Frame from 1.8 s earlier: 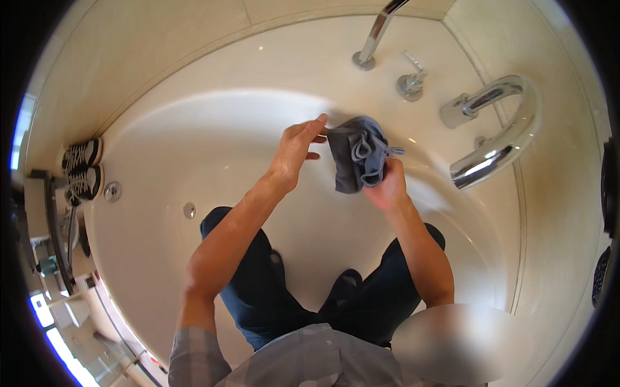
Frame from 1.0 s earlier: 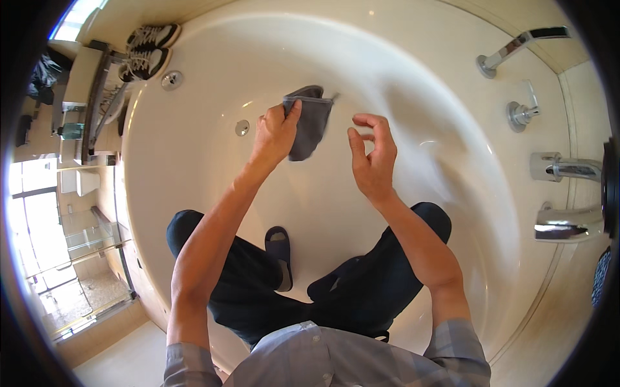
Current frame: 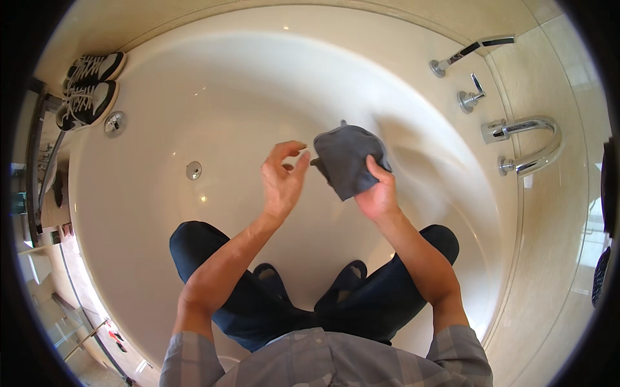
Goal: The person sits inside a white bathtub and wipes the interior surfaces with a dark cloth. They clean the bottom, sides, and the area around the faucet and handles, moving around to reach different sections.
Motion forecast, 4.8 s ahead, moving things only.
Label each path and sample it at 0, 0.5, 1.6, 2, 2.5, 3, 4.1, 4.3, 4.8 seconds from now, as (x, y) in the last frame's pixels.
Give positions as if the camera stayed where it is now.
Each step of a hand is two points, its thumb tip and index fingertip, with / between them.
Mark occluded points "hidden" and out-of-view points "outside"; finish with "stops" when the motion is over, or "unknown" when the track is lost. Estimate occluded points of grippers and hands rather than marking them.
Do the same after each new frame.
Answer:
dark gray cloth: (349, 160) (315, 149) (346, 152) (333, 161) (332, 153) (339, 149) (400, 114) (361, 95) (407, 112)
left hand: (309, 154)/(305, 148) (305, 149)/(310, 146) (331, 160)/(336, 153) (307, 158)/(320, 155) (312, 156)/(328, 165) (347, 188)/(355, 172) (362, 184)/(365, 167) (353, 170)/(354, 154) (330, 165)/(330, 151)
right hand: (371, 153)/(355, 143) (340, 163)/(342, 153) (344, 173)/(348, 171) (352, 162)/(353, 158) (322, 182)/(320, 164) (374, 141)/(344, 142) (395, 135)/(382, 112) (357, 113)/(347, 94) (379, 122)/(391, 99)

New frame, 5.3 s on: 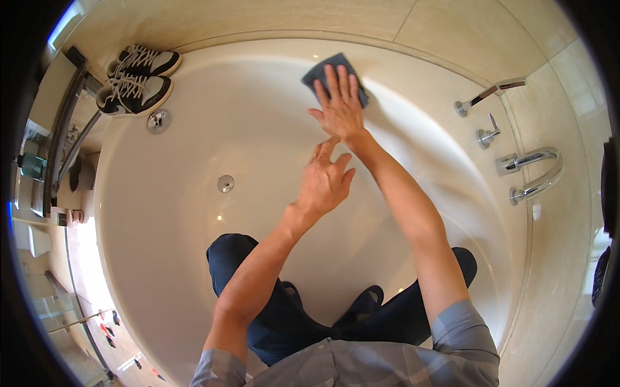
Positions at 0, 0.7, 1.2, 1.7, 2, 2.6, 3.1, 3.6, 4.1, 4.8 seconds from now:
dark gray cloth: (334, 81) (395, 139) (353, 111) (409, 175) (392, 147) (353, 156) (378, 182) (375, 130) (386, 103) (365, 163)
left hand: (348, 172)/(346, 157) (343, 162)/(339, 152) (337, 170)/(334, 158) (364, 200)/(365, 190) (358, 211)/(357, 203) (354, 213)/(353, 204) (356, 231)/(356, 225) (356, 216)/(354, 212) (358, 192)/(354, 185) (318, 175)/(314, 170)
right hand: (307, 111)/(315, 83) (389, 146)/(379, 130) (349, 127)/(339, 113) (400, 189)/(399, 174) (391, 169)/(385, 152) (361, 175)/(353, 161) (383, 197)/(374, 182) (382, 149)/(366, 134) (394, 126)/(376, 107) (367, 173)/(358, 161)

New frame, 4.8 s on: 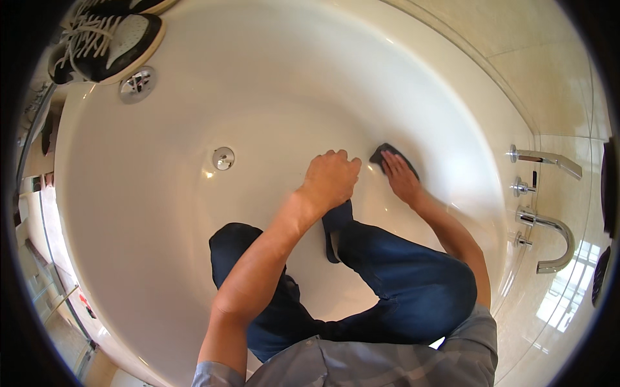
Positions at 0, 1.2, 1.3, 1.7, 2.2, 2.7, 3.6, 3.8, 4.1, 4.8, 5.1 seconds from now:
dark gray cloth: (390, 160) (314, 70) (333, 88) (284, 21) (275, 57) (211, 77) (269, 67) (327, 101) (320, 78) (358, 98) (223, 139)
left hand: (351, 179)/(347, 171) (312, 166)/(307, 155) (315, 166)/(310, 154) (298, 157)/(292, 145) (279, 155)/(272, 147) (259, 162)/(252, 151) (277, 174)/(270, 164) (287, 169)/(281, 158) (291, 169)/(285, 157) (299, 155)/(285, 147) (204, 132)/(226, 126)
right hand: (390, 171)/(383, 155) (328, 92)/(309, 74) (342, 106)/(325, 88) (290, 49)/(269, 28) (286, 76)/(267, 60) (229, 91)/(208, 84) (289, 89)/(271, 75) (340, 117)/(324, 102) (337, 98)/(319, 81) (361, 115)/(348, 104) (240, 147)/(221, 141)

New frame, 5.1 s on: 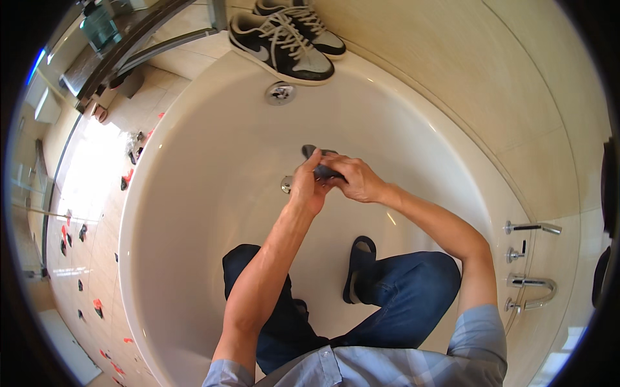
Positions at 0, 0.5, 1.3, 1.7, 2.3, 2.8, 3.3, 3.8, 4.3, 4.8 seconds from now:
dark gray cloth: (324, 163) (295, 160) (351, 176) (353, 180) (334, 153) (442, 135) (366, 88) (352, 73) (284, 41) (211, 88)
pair of black and gray sneakers: (287, 43) (277, 38) (500, 185) stops
left hand: (314, 151)/(324, 156) (276, 159)/(278, 156) (341, 169)/(344, 165) (344, 170)/(346, 167) (350, 171)/(345, 156) (238, 128)/(234, 119) (223, 88)/(214, 79) (255, 82)/(247, 73) (231, 100)/(226, 87) (178, 139)/(172, 129)
right hand: (334, 172)/(324, 162) (251, 16)/(258, 10) (505, 178)/(505, 165) (496, 170)/(498, 157) (347, 140)/(334, 145) (423, 137)/(433, 118) (348, 99)/(351, 74) (338, 87)/(336, 63) (252, 51)/(260, 37) (188, 120)/(182, 96)

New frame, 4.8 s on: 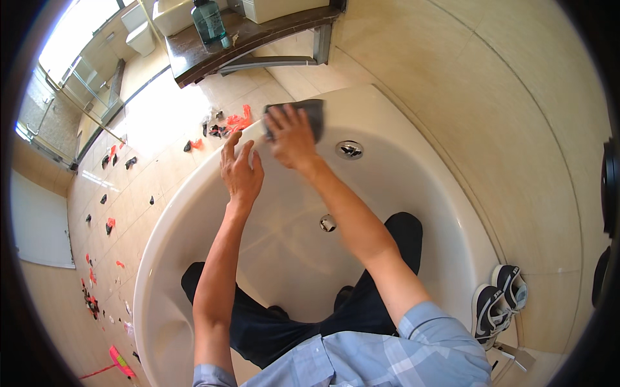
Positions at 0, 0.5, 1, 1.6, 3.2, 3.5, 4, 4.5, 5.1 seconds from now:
dark gray cloth: (294, 120) (421, 160) (276, 137) (258, 139) (246, 178) (290, 151) (312, 193) (280, 196) (236, 216)
left hand: (252, 153)/(250, 143) (260, 147)/(256, 134) (232, 155)/(227, 140) (208, 194)/(205, 185) (190, 192)/(180, 179) (196, 190)/(185, 176) (212, 195)/(206, 184) (235, 202)/(236, 198) (203, 195)/(196, 187)
right hand: (266, 138)/(269, 116) (388, 150)/(406, 135) (245, 156)/(249, 131) (233, 164)/(231, 141) (233, 192)/(242, 168) (271, 164)/(272, 147) (303, 188)/(318, 182) (283, 192)/(293, 185) (222, 223)/(236, 207)

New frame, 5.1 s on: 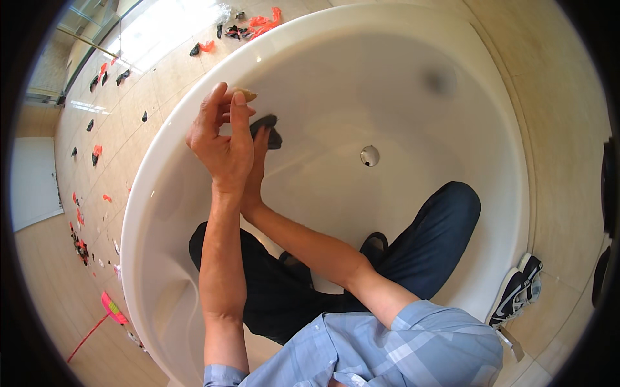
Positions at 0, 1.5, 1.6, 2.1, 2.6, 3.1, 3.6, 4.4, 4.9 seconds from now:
dark gray cloth: (266, 133) (273, 139) (274, 140) (383, 66) (400, 62) (427, 63) (470, 134) (479, 256) (494, 149)
left hand: (238, 96)/(228, 82) (346, 134)/(343, 121) (350, 128)/(347, 115) (348, 88)/(352, 89) (359, 82)/(365, 86) (375, 96)/(374, 94) (397, 115)/(394, 112) (416, 154)/(416, 153) (408, 155)/(407, 154)
right hand: (245, 141)/(267, 120) (312, 120)/(314, 118) (310, 118)/(308, 116) (376, 53)/(393, 62) (377, 49)/(410, 59) (397, 81)/(416, 58) (444, 144)/(457, 130) (458, 241)/(480, 243) (468, 155)/(484, 140)

